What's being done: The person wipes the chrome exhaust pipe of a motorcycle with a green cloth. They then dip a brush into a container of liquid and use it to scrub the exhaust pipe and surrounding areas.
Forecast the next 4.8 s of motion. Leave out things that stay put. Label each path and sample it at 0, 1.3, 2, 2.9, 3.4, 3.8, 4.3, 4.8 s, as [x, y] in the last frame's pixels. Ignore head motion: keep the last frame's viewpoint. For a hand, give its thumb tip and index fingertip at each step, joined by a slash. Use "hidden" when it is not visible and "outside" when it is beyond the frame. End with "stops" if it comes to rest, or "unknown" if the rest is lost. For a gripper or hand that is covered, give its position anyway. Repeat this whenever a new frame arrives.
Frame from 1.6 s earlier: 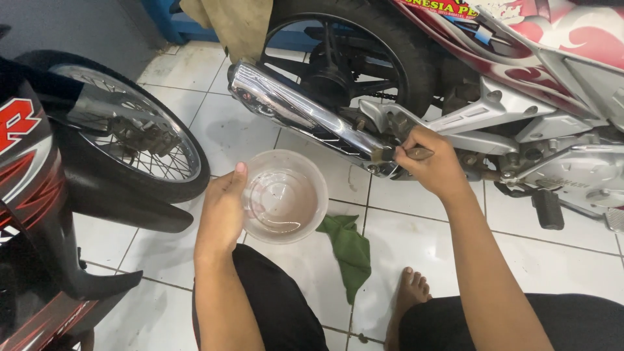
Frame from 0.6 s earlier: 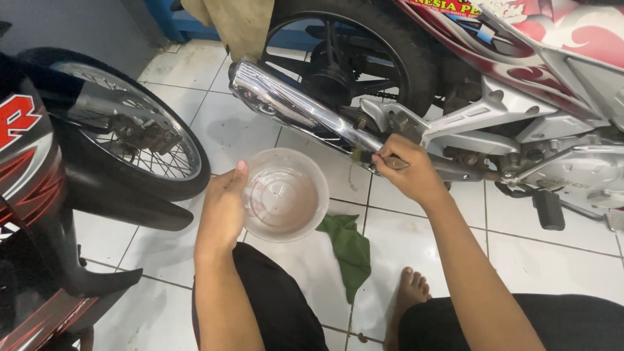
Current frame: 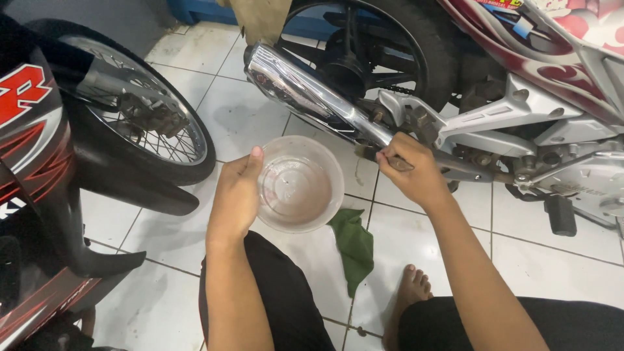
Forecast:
translucent plastic bowl: [296, 184] [302, 189] [300, 191] [299, 189] [298, 190] [300, 191] [299, 191] [308, 193]
small paintbrush: [380, 157] [380, 159] [377, 161] [406, 154] [413, 152] [416, 153] [432, 156] [436, 150]
left hand: [252, 156]/[269, 170] [257, 159]/[275, 173] [255, 160]/[273, 173] [254, 160]/[270, 172] [255, 161]/[270, 173] [256, 161]/[271, 174] [257, 160]/[271, 175] [268, 162]/[281, 178]
right hand: [377, 157]/[388, 162] [377, 156]/[387, 165] [375, 163]/[383, 168] [402, 151]/[412, 155] [416, 147]/[424, 149] [417, 150]/[425, 151] [431, 156]/[439, 155] [446, 144]/[450, 147]

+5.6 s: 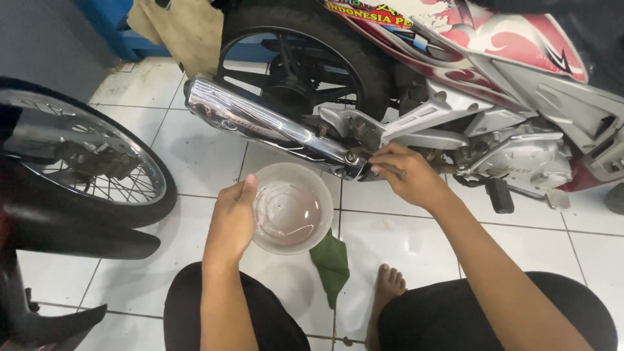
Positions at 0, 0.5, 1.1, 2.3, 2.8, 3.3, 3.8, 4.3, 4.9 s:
translucent plastic bowl: [288, 208] [307, 202] [303, 202] [303, 203] [302, 203] [299, 203] [298, 204] [295, 206] [284, 209]
small paintbrush: [376, 161] [369, 173] [372, 170] [380, 166] [359, 189] [360, 177] [348, 188] [349, 174] [334, 186]
left hand: [247, 181]/[261, 192] [273, 173]/[287, 188] [267, 177]/[280, 193] [265, 178]/[282, 195] [263, 180]/[281, 197] [259, 180]/[279, 200] [258, 181]/[277, 200] [255, 183]/[274, 200] [245, 183]/[259, 194]
right hand: [374, 168]/[367, 163] [373, 193]/[368, 188] [375, 184]/[369, 181] [379, 176]/[376, 173] [362, 205]/[358, 203] [363, 189]/[356, 185] [355, 205]/[350, 203] [353, 186]/[348, 182] [339, 201]/[336, 199]

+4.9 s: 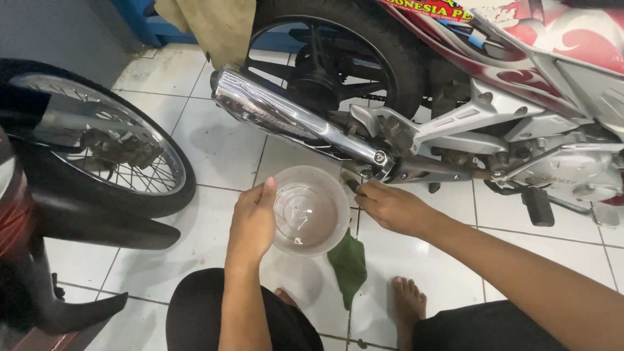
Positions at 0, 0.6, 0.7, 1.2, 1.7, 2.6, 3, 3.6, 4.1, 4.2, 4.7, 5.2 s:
translucent plastic bowl: [306, 211] [306, 211] [308, 210] [311, 214] [309, 213] [306, 213] [306, 212] [301, 214] [299, 212] [299, 212] [296, 213] [292, 215]
small paintbrush: [357, 188] [358, 148] [360, 148] [371, 153] [353, 143] [370, 138] [387, 145] [337, 126] [342, 141] [329, 135] [310, 121] [314, 115]
left hand: [267, 182]/[280, 193] [266, 184]/[281, 196] [267, 184]/[286, 197] [270, 184]/[292, 208] [267, 184]/[289, 209] [262, 186]/[284, 209] [261, 187]/[282, 209] [257, 187]/[278, 206] [256, 187]/[278, 206] [255, 188]/[277, 208] [252, 189]/[276, 207] [254, 183]/[250, 213]
right hand: [362, 204]/[359, 202] [365, 167]/[357, 165] [365, 164]/[359, 164] [377, 152]/[367, 155] [363, 155]/[354, 155] [377, 150]/[369, 150] [391, 157]/[380, 158] [345, 143]/[337, 144] [347, 144]/[338, 149] [336, 139]/[327, 142] [323, 136]/[315, 135] [323, 124]/[315, 122]

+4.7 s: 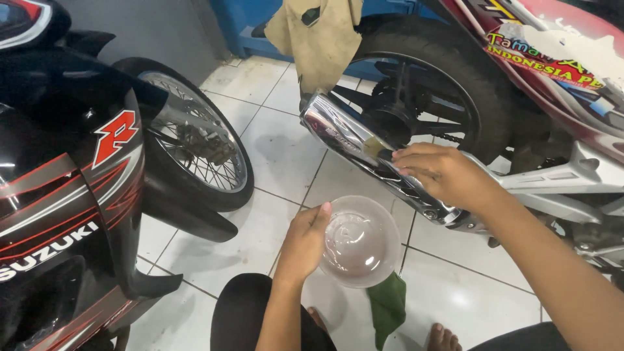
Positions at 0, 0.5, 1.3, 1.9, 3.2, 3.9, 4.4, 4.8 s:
translucent plastic bowl: [357, 241] [357, 243] [353, 244] [351, 244] [350, 244] [347, 244] stops
small paintbrush: [391, 156] [396, 150] [378, 157] [371, 139] [349, 150] [338, 125] [333, 152] [348, 118]
left hand: [320, 209]/[338, 230] [326, 204]/[317, 233] [323, 202]/[311, 232] [320, 202]/[309, 234] [318, 203]/[306, 232] stops
right hand: [402, 172]/[392, 170] [404, 161]/[396, 157] [382, 165]/[375, 160] [374, 154]/[368, 146] [349, 160]/[343, 150] [341, 139]/[336, 132] [336, 166]/[329, 157] [352, 129]/[346, 121]

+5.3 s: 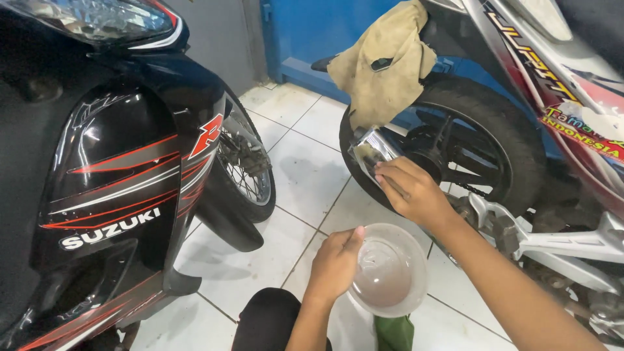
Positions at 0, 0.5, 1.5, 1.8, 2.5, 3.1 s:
small paintbrush: [381, 172] [394, 139] [397, 153] [399, 148] [397, 164] [386, 177]
right hand: [380, 179]/[375, 175] [396, 141]/[393, 139] [398, 156]/[394, 152] [400, 156]/[396, 149] [397, 170]/[393, 164] [387, 188]/[383, 182]

